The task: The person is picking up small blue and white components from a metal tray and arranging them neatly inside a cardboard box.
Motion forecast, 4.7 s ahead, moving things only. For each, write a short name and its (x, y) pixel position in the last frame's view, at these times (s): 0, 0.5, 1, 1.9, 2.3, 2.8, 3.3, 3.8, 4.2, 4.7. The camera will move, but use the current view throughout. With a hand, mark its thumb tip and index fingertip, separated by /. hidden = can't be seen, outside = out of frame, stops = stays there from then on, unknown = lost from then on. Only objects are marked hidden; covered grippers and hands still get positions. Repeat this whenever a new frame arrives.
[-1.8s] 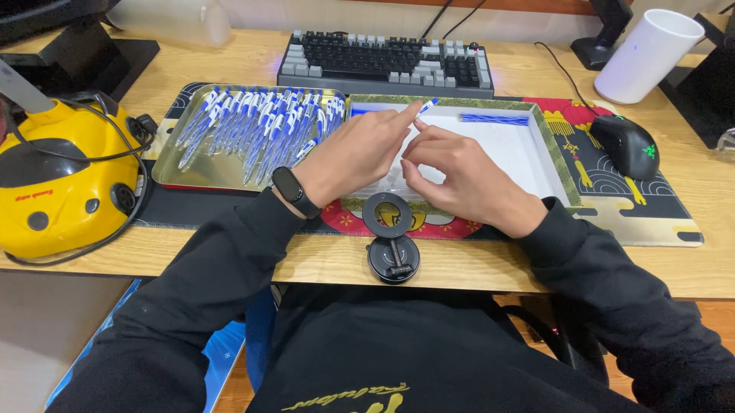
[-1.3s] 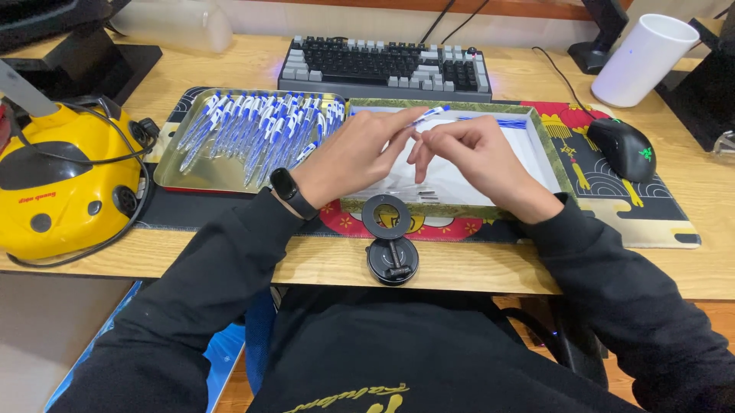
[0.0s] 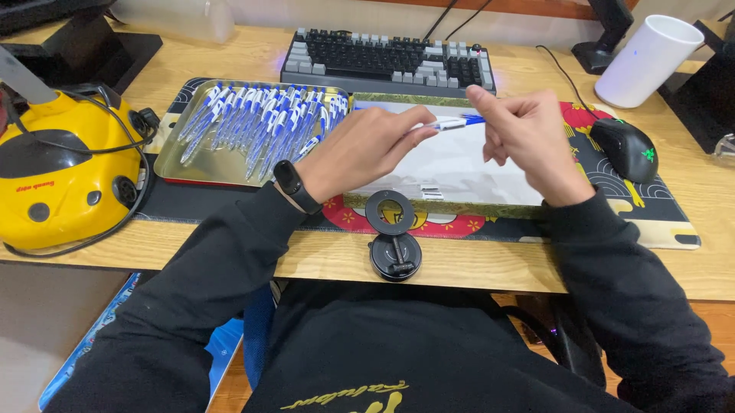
clear pen with white clip: (439, 125) (435, 120) (426, 123) (361, 38) hidden hidden hidden hidden hidden hidden
short blue pen plunger: (473, 119) (455, 115) (472, 111) (429, 154) (378, 140) (363, 126) (361, 124) hidden hidden hidden
short blue pen plunger: hidden hidden hidden (372, 125) (372, 125) (367, 127) (363, 130) (359, 132) (356, 132) (364, 140)
left hand: (426, 129)/(433, 129) (414, 128)/(457, 104) (408, 129)/(440, 114) (360, 52)/(373, 23) (333, 103)/(329, 96) (339, 111)/(341, 96) (341, 115)/(345, 100) (342, 115)/(347, 103) stops
right hand: (466, 91)/(495, 150) (463, 106)/(453, 126) (484, 112)/(472, 116) (440, 158)/(438, 156) (388, 143)/(387, 142) (375, 132)/(369, 125) (374, 128)/(368, 123) (364, 143)/(364, 144) (365, 155)/(353, 149) (367, 148)/(362, 140)

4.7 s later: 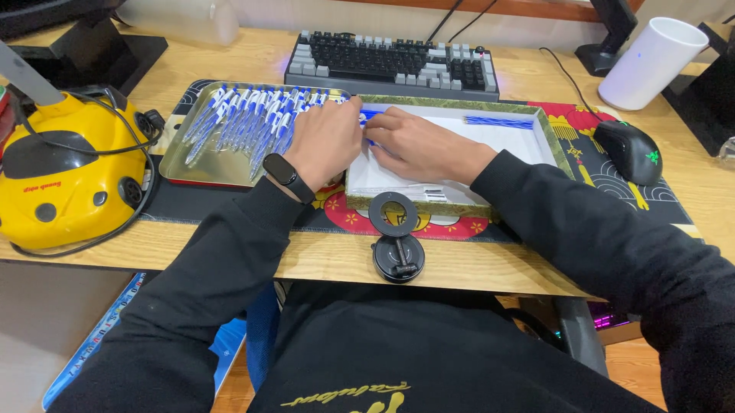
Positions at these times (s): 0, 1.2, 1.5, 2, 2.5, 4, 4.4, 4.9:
short blue pen plunger: (370, 142) (365, 149) (365, 143) (367, 129) (362, 123) hidden hidden hidden
right hand: (372, 150)/(367, 143) (366, 160)/(366, 147) (370, 146)/(362, 144) (367, 134)/(361, 131) (369, 124)/(368, 123) (363, 153)/(359, 123) (359, 154)/(356, 124) (360, 152)/(361, 121)

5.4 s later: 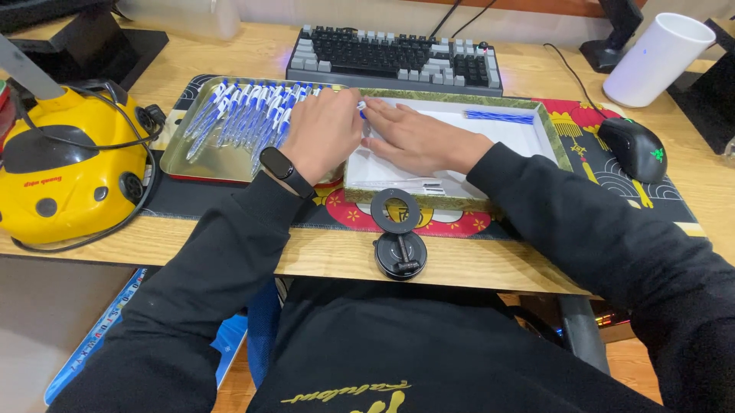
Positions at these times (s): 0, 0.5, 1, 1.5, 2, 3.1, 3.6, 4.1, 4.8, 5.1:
clear pen with white clip: (361, 107) (420, 130) (419, 138) hidden hidden hidden hidden hidden hidden hidden
thin blue ink refill: hidden hidden (425, 140) (478, 118) (495, 141) (505, 131) (503, 124) (498, 123) hidden hidden
left hand: (350, 110)/(355, 103) (396, 125)/(418, 125) (398, 130)/(424, 134) (394, 123)/(429, 115) (394, 121)/(428, 111) (397, 121)/(428, 113) (401, 124)/(429, 115) stops
right hand: (360, 144)/(360, 112) (429, 140)/(417, 132) (435, 145)/(425, 146) (507, 117)/(502, 122) (517, 133)/(510, 131) (492, 160)/(496, 142) (487, 154)/(494, 129) (488, 148)/(487, 131) (494, 136)/(488, 120) (496, 123)/(490, 114)

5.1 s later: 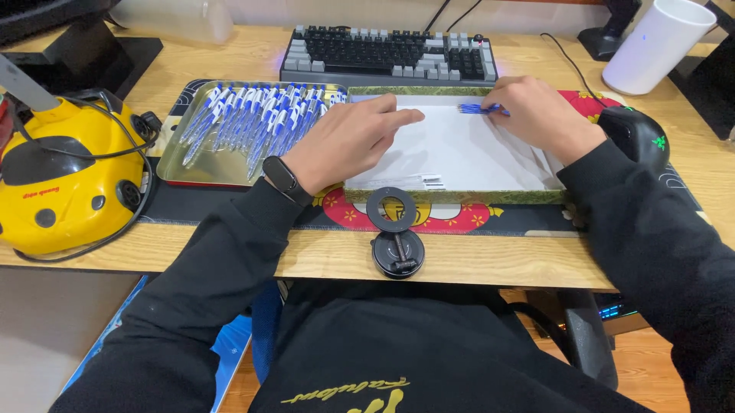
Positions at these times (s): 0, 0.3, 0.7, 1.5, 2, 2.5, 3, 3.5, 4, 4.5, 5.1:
left hand: (389, 125)/(419, 116) (387, 122)/(419, 111) (386, 121)/(419, 110) (383, 122)/(416, 113) (385, 126)/(418, 115) (396, 136)/(423, 125) (401, 136)/(427, 139) (397, 135)/(430, 126) (399, 135)/(429, 128) (395, 135)/(428, 127) (403, 141)/(431, 141)
right hand: (491, 116)/(485, 108) (494, 112)/(494, 98) (496, 109)/(497, 104) (495, 106)/(505, 87) (499, 110)/(510, 99) (497, 74)/(497, 83) (437, 144)/(422, 133) (476, 123)/(478, 125) (497, 114)/(507, 131) (494, 119)/(491, 122) (464, 137)/(448, 121)

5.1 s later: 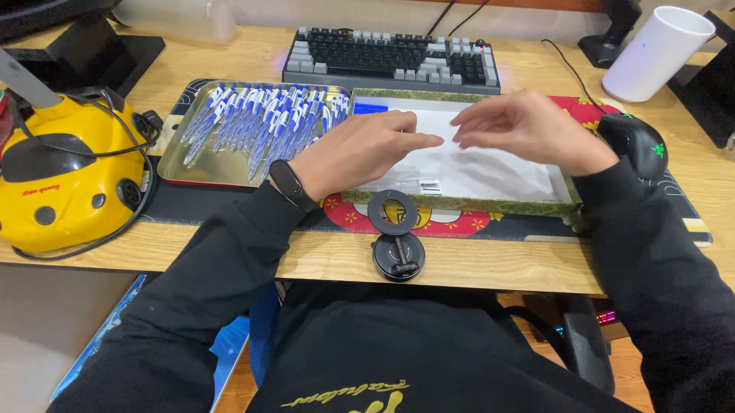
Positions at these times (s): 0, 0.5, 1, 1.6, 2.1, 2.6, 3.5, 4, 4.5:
clear pen with white clip: hidden (424, 156) (436, 157) (451, 151) (428, 168) (428, 176) (429, 179) (392, 178) (392, 178)
left hand: (407, 144)/(435, 144) (420, 159)/(438, 155) (417, 152)/(426, 158) (447, 162)/(458, 148) (438, 168)/(443, 167) (436, 167)/(389, 179) (432, 169)/(391, 178) (432, 167)/(393, 180) (419, 152)/(399, 173)
right hand: (467, 142)/(451, 126) (441, 168)/(425, 162) (446, 166)/(431, 163) (532, 178)/(520, 194) (542, 202)/(526, 213) (540, 208)/(547, 223) (545, 214)/(540, 212) (520, 217)/(530, 206) (432, 165)/(430, 170)

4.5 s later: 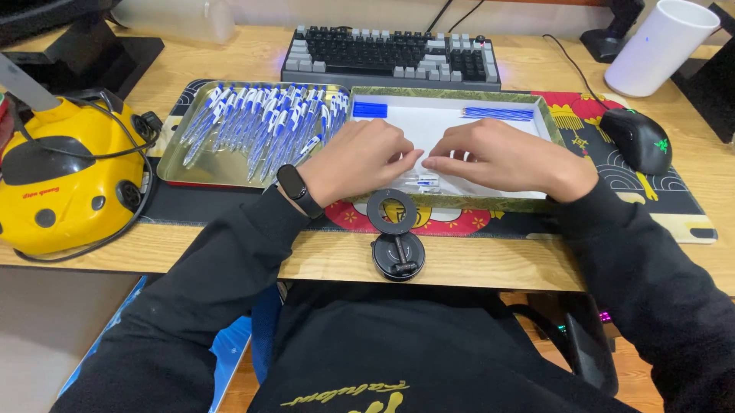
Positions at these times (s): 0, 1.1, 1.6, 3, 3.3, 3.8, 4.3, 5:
clear pen with white clip: hidden hidden hidden hidden (386, 109) (400, 135) (405, 138) (410, 129)
left hand: (418, 151)/(398, 172) (328, 124)/(323, 130) (324, 118)/(321, 127) (330, 81)/(345, 55) (400, 121)/(407, 94) (418, 146)/(443, 92) (422, 145)/(444, 116) (409, 134)/(427, 127)
right hand: (430, 164)/(429, 169) (417, 173)/(415, 181) (417, 175)/(416, 182) (418, 173)/(417, 175) (428, 156)/(428, 156) (431, 154)/(417, 147) (435, 140)/(421, 134) (444, 131)/(429, 116)

